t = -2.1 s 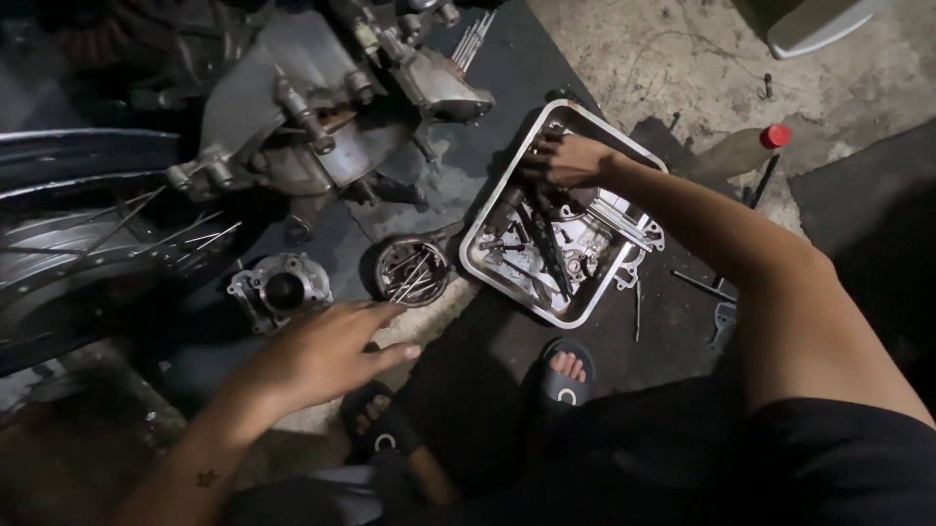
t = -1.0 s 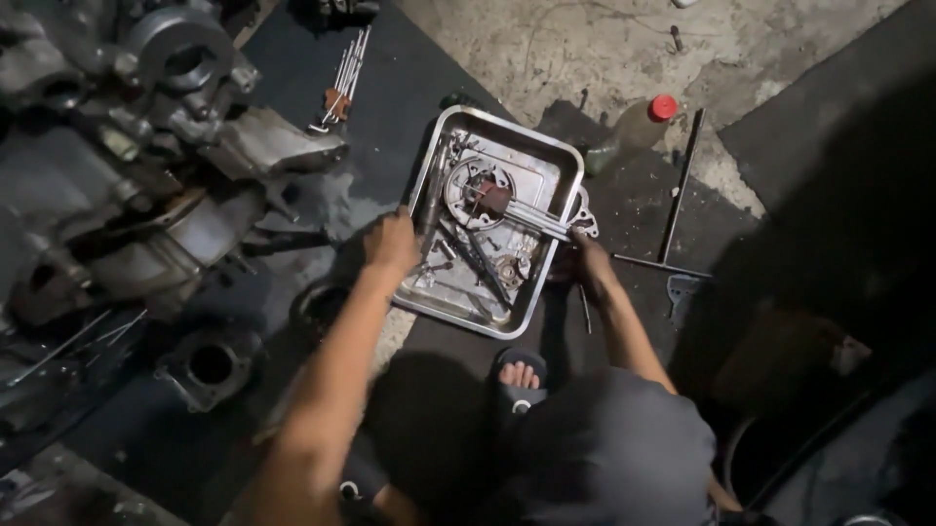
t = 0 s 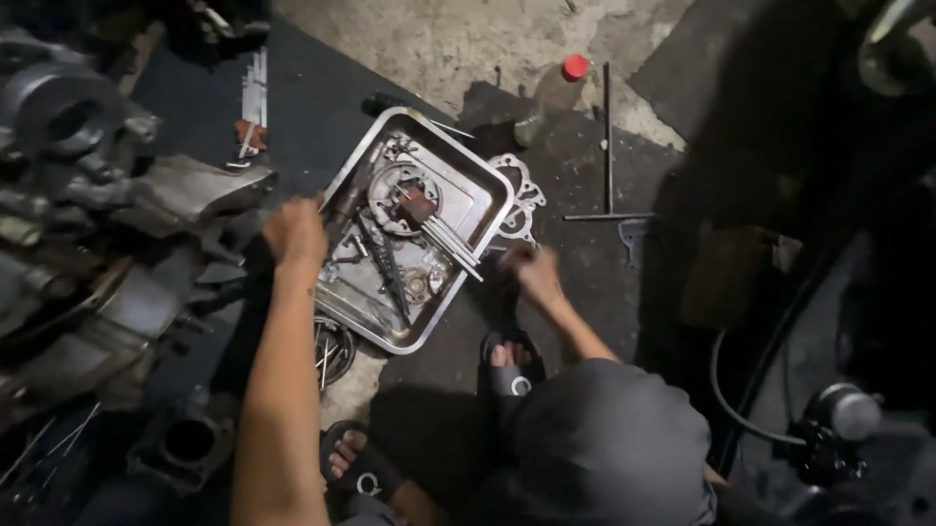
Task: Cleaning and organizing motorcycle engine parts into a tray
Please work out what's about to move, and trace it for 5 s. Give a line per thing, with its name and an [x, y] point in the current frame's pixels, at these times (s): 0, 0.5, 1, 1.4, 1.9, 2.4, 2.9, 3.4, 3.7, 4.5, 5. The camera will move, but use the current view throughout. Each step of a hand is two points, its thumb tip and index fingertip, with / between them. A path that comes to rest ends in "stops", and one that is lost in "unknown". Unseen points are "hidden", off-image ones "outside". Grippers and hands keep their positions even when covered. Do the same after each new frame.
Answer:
light gray cylinder gasket: [513, 187] [513, 187] [512, 194] [544, 196] [396, 268] [357, 281] stops
dark metal cylinder gasket: [515, 219] [515, 219] [515, 219] [515, 219] [515, 219] [515, 219] [517, 232] [501, 222] [359, 264] stops
thin metal rod: [546, 276] [546, 276] [546, 276] [546, 276] [546, 276] [546, 276] [546, 276] [546, 276] [546, 276] [551, 255] [514, 220]
right hand: [505, 261]/[505, 260] [531, 202]/[546, 197] [536, 217]/[546, 210] [570, 213]/[576, 213] [440, 273]/[441, 264] [531, 250]/[541, 243] [539, 257]/[548, 258] [527, 252]/[531, 243] [509, 295]/[513, 285] [560, 279]/[560, 272] [516, 251]/[512, 245]

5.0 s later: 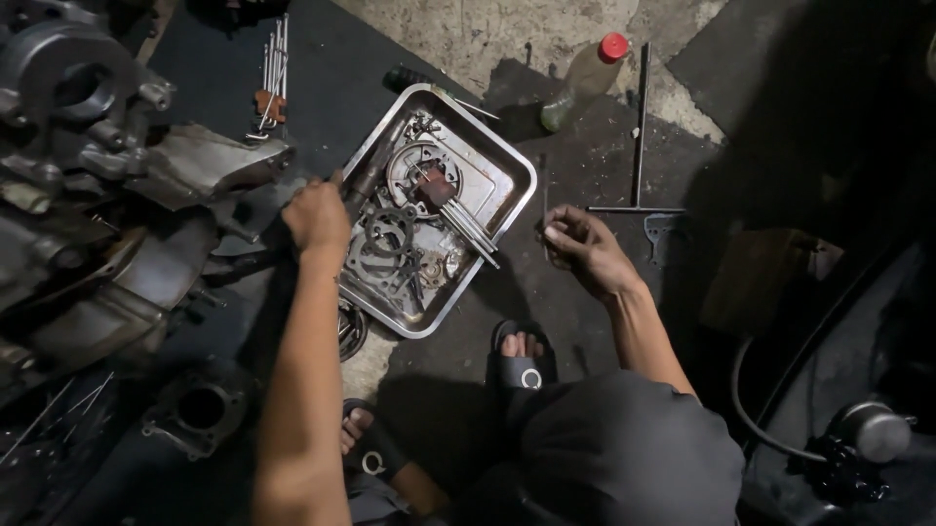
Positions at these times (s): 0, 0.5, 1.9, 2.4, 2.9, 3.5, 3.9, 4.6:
rectangular steel parts tray: [427, 210] [408, 210] stops
thin metal rod: [546, 199] [514, 191] hidden hidden hidden hidden hidden hidden
round metal bowl of long bolts: [348, 329] [348, 329] [348, 329] [348, 329] [348, 329] [348, 329] [235, 407] [268, 443]
thin dark blue-gray gasket: [660, 234] [660, 234] [680, 250] [564, 196] [399, 241] [386, 253] stops
left hand: [328, 201]/[336, 181] [339, 192]/[341, 173] [547, 284]/[548, 284] [479, 231]/[483, 242] [284, 258]/[286, 245] [290, 317]/[292, 314] [297, 330]/[295, 325] [301, 325]/[294, 318]
right hand: [547, 231]/[543, 225] [523, 230]/[523, 219] [644, 272]/[659, 265] [579, 229]/[583, 219] [420, 279]/[401, 251] [401, 324]/[387, 302] [295, 361]/[263, 352] [362, 428]/[283, 373]

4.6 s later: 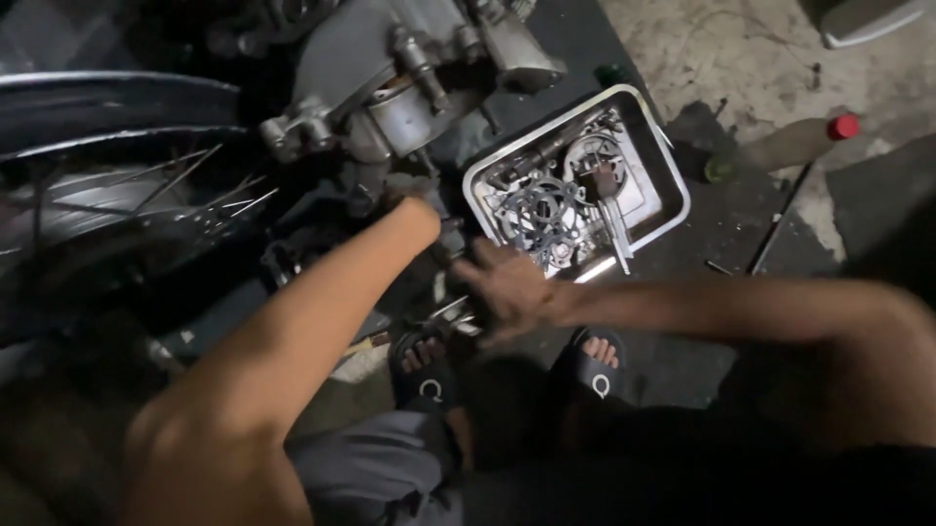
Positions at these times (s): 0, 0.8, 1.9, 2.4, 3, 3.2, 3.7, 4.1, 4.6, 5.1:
round metal bowl of long bolts: [458, 300] [682, 198] [682, 210] [680, 205] [691, 200] stops
flat metal scraper blade: hidden [465, 211] hidden [552, 239] [570, 186] [574, 151] [609, 145] [548, 168] [554, 122] [505, 103]
left hand: [456, 227]/[449, 219] [462, 237]/[456, 214] [464, 243]/[450, 221] [513, 258]/[496, 249] [540, 199]/[524, 197] [566, 175]/[549, 174] [634, 141]/[612, 170] [563, 141]/[546, 132] [537, 121]/[518, 49] outside
right hand: [485, 340]/[454, 255] [663, 241]/[706, 171] [667, 252]/[701, 172] [661, 245]/[685, 158] [641, 279]/[638, 248] [613, 279]/[608, 266] [595, 183]/[591, 203] [555, 199]/[547, 217] [574, 166]/[555, 166] [540, 160]/[514, 106]

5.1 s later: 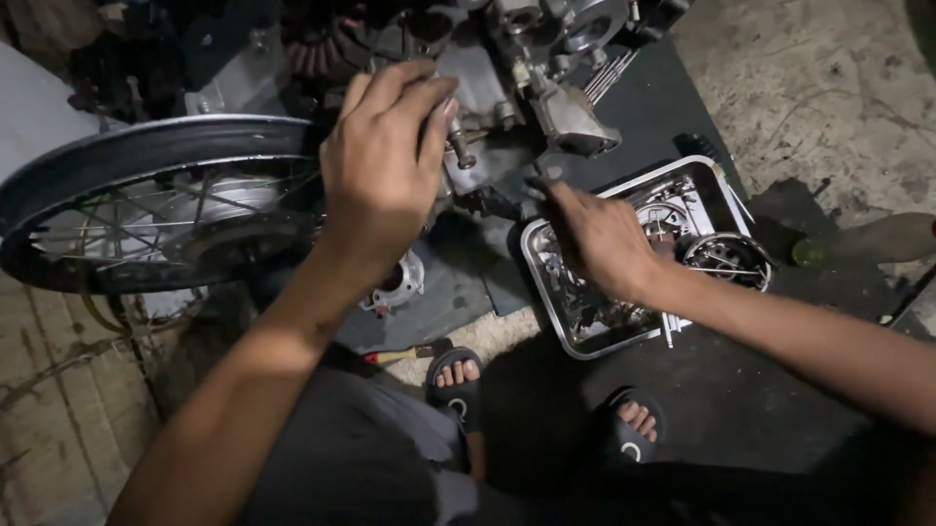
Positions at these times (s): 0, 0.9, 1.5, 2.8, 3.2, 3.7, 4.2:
flat metal scraper blade: [538, 175] [493, 178] [494, 159] [485, 185] [545, 192] [490, 177] [469, 222]
left hand: [446, 107]/[448, 84] [451, 119]/[451, 99] [458, 140]/[462, 99] [465, 137]/[462, 99] [467, 142]/[451, 102] [470, 152]/[427, 59] [480, 161]/[413, 87]
right hand: [569, 222]/[545, 178] [516, 213]/[498, 177] [525, 200]/[508, 169] [514, 214]/[502, 194] [578, 201]/[574, 200] [501, 195]/[496, 171] [488, 242]/[473, 211]

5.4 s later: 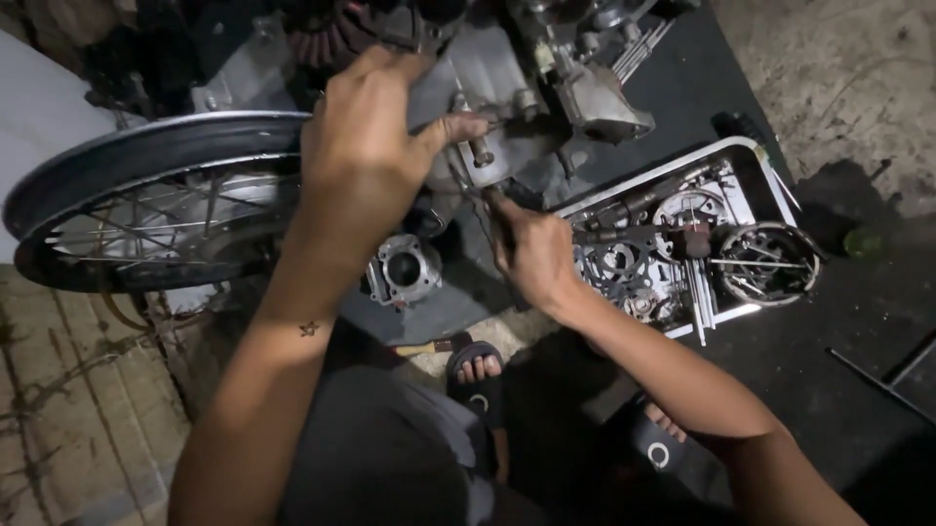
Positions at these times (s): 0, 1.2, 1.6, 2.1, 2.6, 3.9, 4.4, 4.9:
flat metal scraper blade: [477, 202] [474, 204] [477, 193] [478, 193] [473, 194] [466, 200] [462, 197] [462, 189]
right hand: [498, 232]/[486, 193] [487, 225]/[477, 192] [491, 206]/[482, 187] [492, 210]/[482, 186] [488, 215]/[470, 178] [489, 225]/[471, 181] [485, 219]/[471, 174] [479, 220]/[468, 177]

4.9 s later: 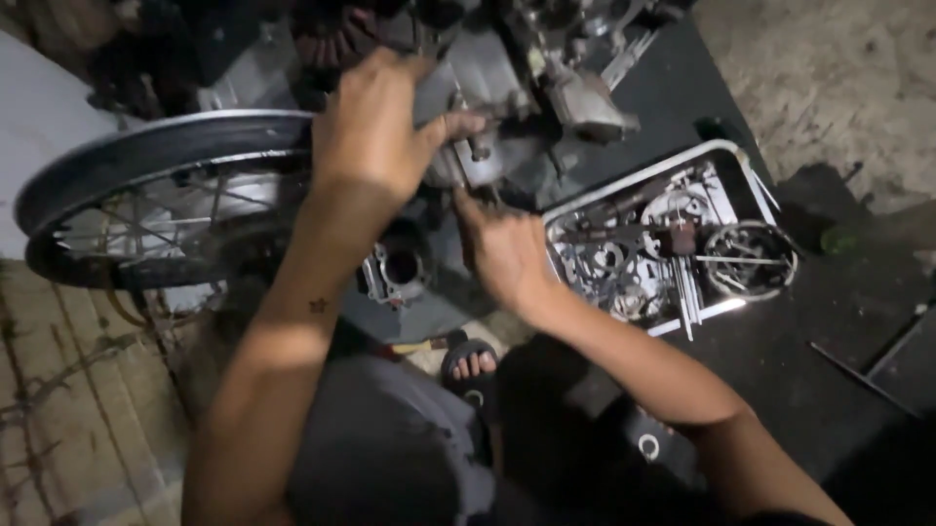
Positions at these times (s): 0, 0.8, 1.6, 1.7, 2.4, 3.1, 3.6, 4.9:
flat metal scraper blade: [458, 202] [459, 204] [463, 203] [482, 205] [477, 210] [487, 208] [501, 189] hidden
left hand: [475, 136]/[429, 77] [476, 143]/[423, 79] [479, 146]/[426, 81] [481, 146]/[428, 85] [489, 147]/[428, 101] [490, 143]/[427, 118] [492, 143]/[432, 124] [491, 143]/[427, 125]
right hand: [475, 231]/[464, 190] [482, 227]/[469, 184] [488, 232]/[470, 188] [507, 221]/[500, 199] [515, 222]/[511, 207] [505, 230]/[497, 193] [527, 213]/[520, 187] [578, 276]/[586, 281]

